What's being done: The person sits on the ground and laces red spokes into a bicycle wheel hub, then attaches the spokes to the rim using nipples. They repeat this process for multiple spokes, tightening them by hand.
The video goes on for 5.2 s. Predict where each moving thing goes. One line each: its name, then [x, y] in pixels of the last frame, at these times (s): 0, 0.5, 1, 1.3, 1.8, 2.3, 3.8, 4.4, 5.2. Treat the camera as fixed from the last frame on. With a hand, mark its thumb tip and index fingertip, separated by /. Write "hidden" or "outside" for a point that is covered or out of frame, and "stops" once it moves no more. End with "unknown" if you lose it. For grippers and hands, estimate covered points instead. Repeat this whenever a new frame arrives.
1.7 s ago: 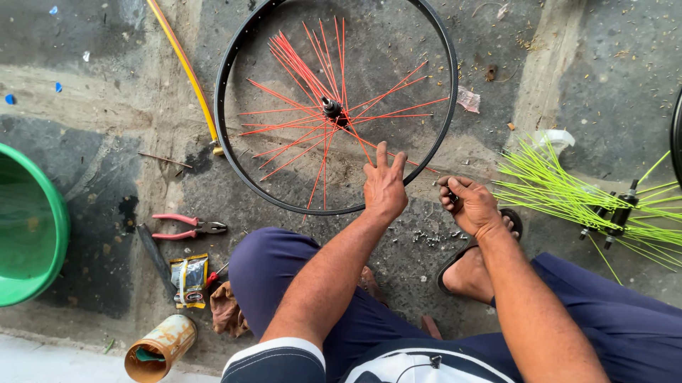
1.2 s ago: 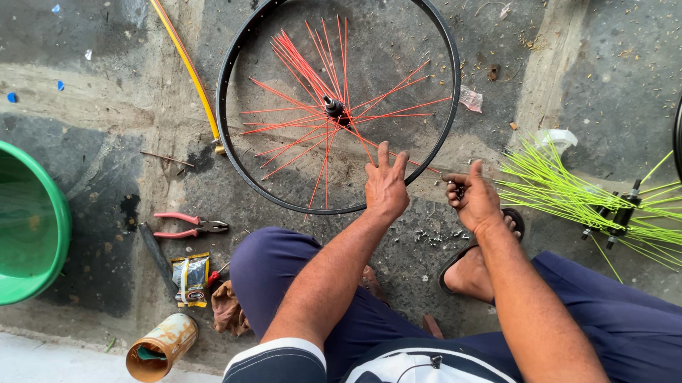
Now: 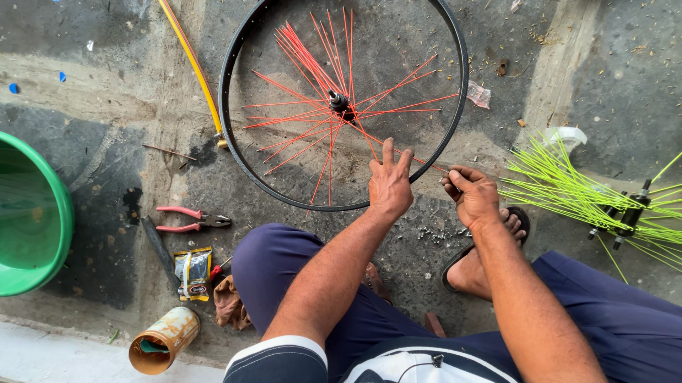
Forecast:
black bicycle rim: [344, 93] [344, 93] [344, 93] [344, 94] [344, 89] [341, 91] [346, 82] stops
left hand: [393, 189]/[412, 152] [392, 188]/[411, 152] [393, 188]/[411, 152] [394, 188]/[411, 152] [393, 186]/[410, 152] [393, 185]/[410, 151] [431, 184]/[415, 166] stops
right hand: [454, 174]/[453, 168] [450, 168]/[448, 177] [455, 160]/[444, 178] [450, 161]/[446, 179] [455, 161]/[444, 182] [451, 161]/[445, 181] [456, 196]/[455, 195] [450, 197]/[450, 191] [445, 193]/[441, 196]

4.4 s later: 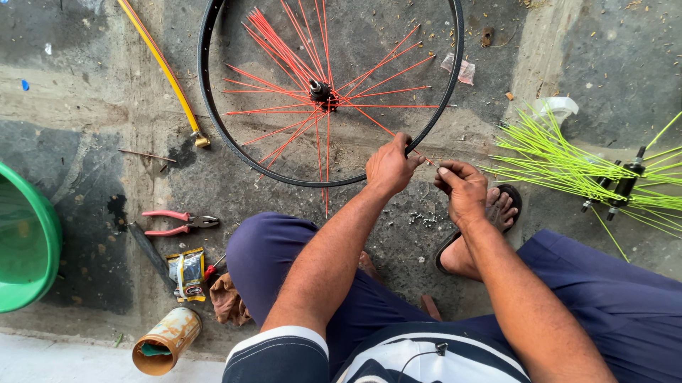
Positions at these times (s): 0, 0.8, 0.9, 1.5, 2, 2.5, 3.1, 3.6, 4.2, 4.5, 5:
black bicycle rim: [330, 61] [331, 58] [329, 59] [325, 54] [328, 57] [334, 63] [331, 61] [335, 91] [336, 95] [333, 96] [329, 95]
black hub with red spokes: [322, 95] [322, 92] [323, 92] [317, 90] [321, 91] [328, 92] [324, 93] [317, 87] [315, 93] [317, 86] [321, 76]
left hand: [424, 158]/[407, 142] [421, 157]/[405, 142] [421, 158]/[404, 143] [419, 157]/[401, 142] [420, 158]/[403, 142] [425, 161]/[407, 146] [423, 158]/[405, 143] [424, 169]/[410, 145] [319, 134]/[308, 127] [327, 133]/[320, 137] [315, 141]/[309, 110]
right hand: [444, 170]/[443, 164] [439, 166]/[435, 170] [441, 164]/[433, 175] [443, 158]/[433, 170] [442, 158]/[432, 174] [444, 162]/[430, 181] [440, 159]/[430, 175] [422, 150]/[420, 156] [418, 154]/[422, 161] [415, 155]/[421, 164] [404, 161]/[414, 173]

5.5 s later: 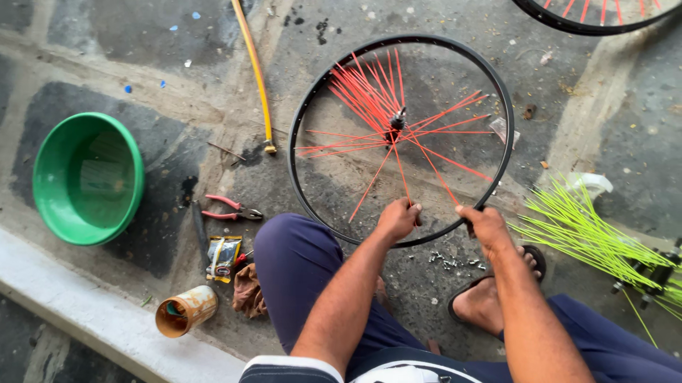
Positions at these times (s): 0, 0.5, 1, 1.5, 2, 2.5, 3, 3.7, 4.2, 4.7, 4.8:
black bicycle rim: [402, 140] [416, 142] [420, 138] [422, 136] [426, 136] [424, 141] stops
black hub with red spokes: [395, 127] [414, 136] [421, 133] [422, 135] [421, 142] stops
left hand: [419, 207]/[416, 210] [473, 216]/[470, 224] [484, 213]/[483, 222] [486, 214]/[484, 225] [491, 215]/[489, 226] [488, 217]/[486, 229] [487, 215]/[486, 227] [485, 216]/[484, 226] stops
right hand: [461, 208]/[466, 219] [525, 222]/[522, 213] [516, 248]/[514, 239] [513, 251]/[515, 246] [508, 247]/[512, 243] [501, 241]/[503, 236] [502, 239]/[501, 237] [507, 234]/[494, 243] [505, 232]/[493, 242] stops

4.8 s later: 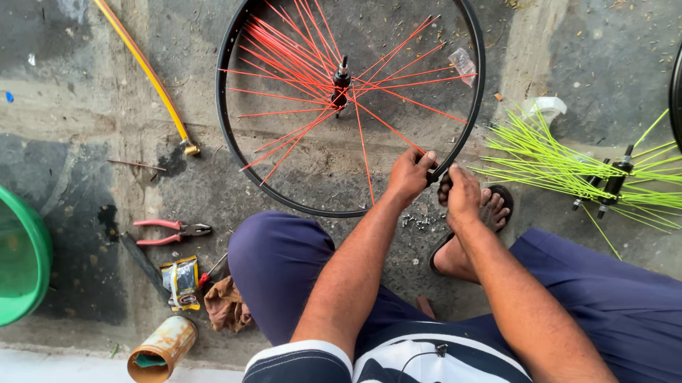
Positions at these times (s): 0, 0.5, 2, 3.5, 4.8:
black bicycle rim: [351, 89] [354, 81] [357, 75] [340, 72] [345, 73]
black hub with red spokes: [341, 87] [343, 83] [355, 71] [339, 78] [344, 81]
left hand: [433, 154]/[431, 162] [394, 138]/[376, 122] [418, 156]/[411, 157] [419, 161]/[419, 165] [428, 158]/[426, 162]
right hand: [453, 166]/[444, 175] [462, 158]/[446, 165] [455, 153]/[455, 148] [462, 153]/[457, 147] [445, 185]/[446, 179]

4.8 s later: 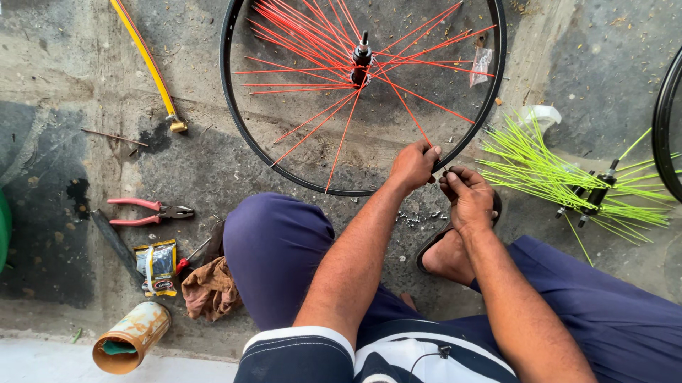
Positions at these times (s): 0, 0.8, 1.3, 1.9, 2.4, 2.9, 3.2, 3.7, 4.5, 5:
black bicycle rim: [363, 55] [369, 57] [368, 53] [366, 53] [363, 54] [363, 86] [360, 91] [346, 84] [339, 101] [363, 99]
black hub with red spokes: [361, 64] [365, 61] [362, 61] [362, 61] [360, 60] [350, 72] [347, 68] [329, 80] [329, 84] [350, 94]
left hand: [439, 148]/[436, 153] [440, 146]/[435, 154] [440, 142]/[435, 146] [438, 143]/[434, 148] [436, 144]/[434, 149] [360, 101]/[352, 100] [329, 77]/[329, 80] [304, 78]/[302, 78] [302, 144]/[298, 146] [424, 165]/[426, 172]
right hand: [453, 176]/[454, 170] [455, 164]/[445, 173] [458, 160]/[446, 173] [460, 161]/[445, 176] [463, 158]/[443, 172] [435, 161]/[439, 169] [439, 160]/[442, 163] [423, 155]/[428, 162] [424, 155]/[428, 161] [466, 135]/[467, 135]

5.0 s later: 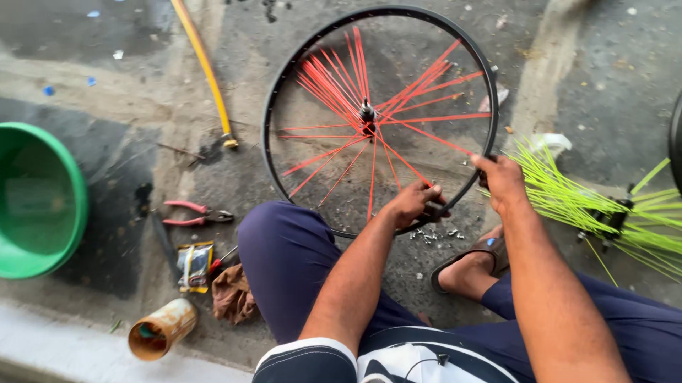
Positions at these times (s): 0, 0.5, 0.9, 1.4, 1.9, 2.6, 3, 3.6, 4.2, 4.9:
black bicycle rim: [379, 123] [371, 111] [374, 111] [371, 109] [363, 112] [365, 112] [366, 109] [365, 111] [367, 109] [370, 99]
black hub with red spokes: [368, 119] [369, 109] [375, 107] [373, 108] [366, 112] [366, 111] [367, 108] [365, 109] [363, 107] [364, 100]
left hand: [434, 186]/[437, 193] [449, 173]/[449, 180] [455, 172]/[456, 180] [455, 167]/[456, 175] [449, 165]/[450, 175] [447, 163]/[450, 172] [447, 163]/[450, 173] [444, 162]/[448, 172] [437, 154]/[442, 168] [432, 186]/[428, 182]
right hand: [475, 159]/[477, 160] [503, 187]/[503, 181] [503, 189]/[502, 189] [494, 196]/[496, 190] [470, 188]/[470, 184] [473, 174]/[464, 183] [479, 173]/[460, 189] [471, 173]/[464, 183] [461, 179]/[458, 173] [473, 158]/[465, 160]

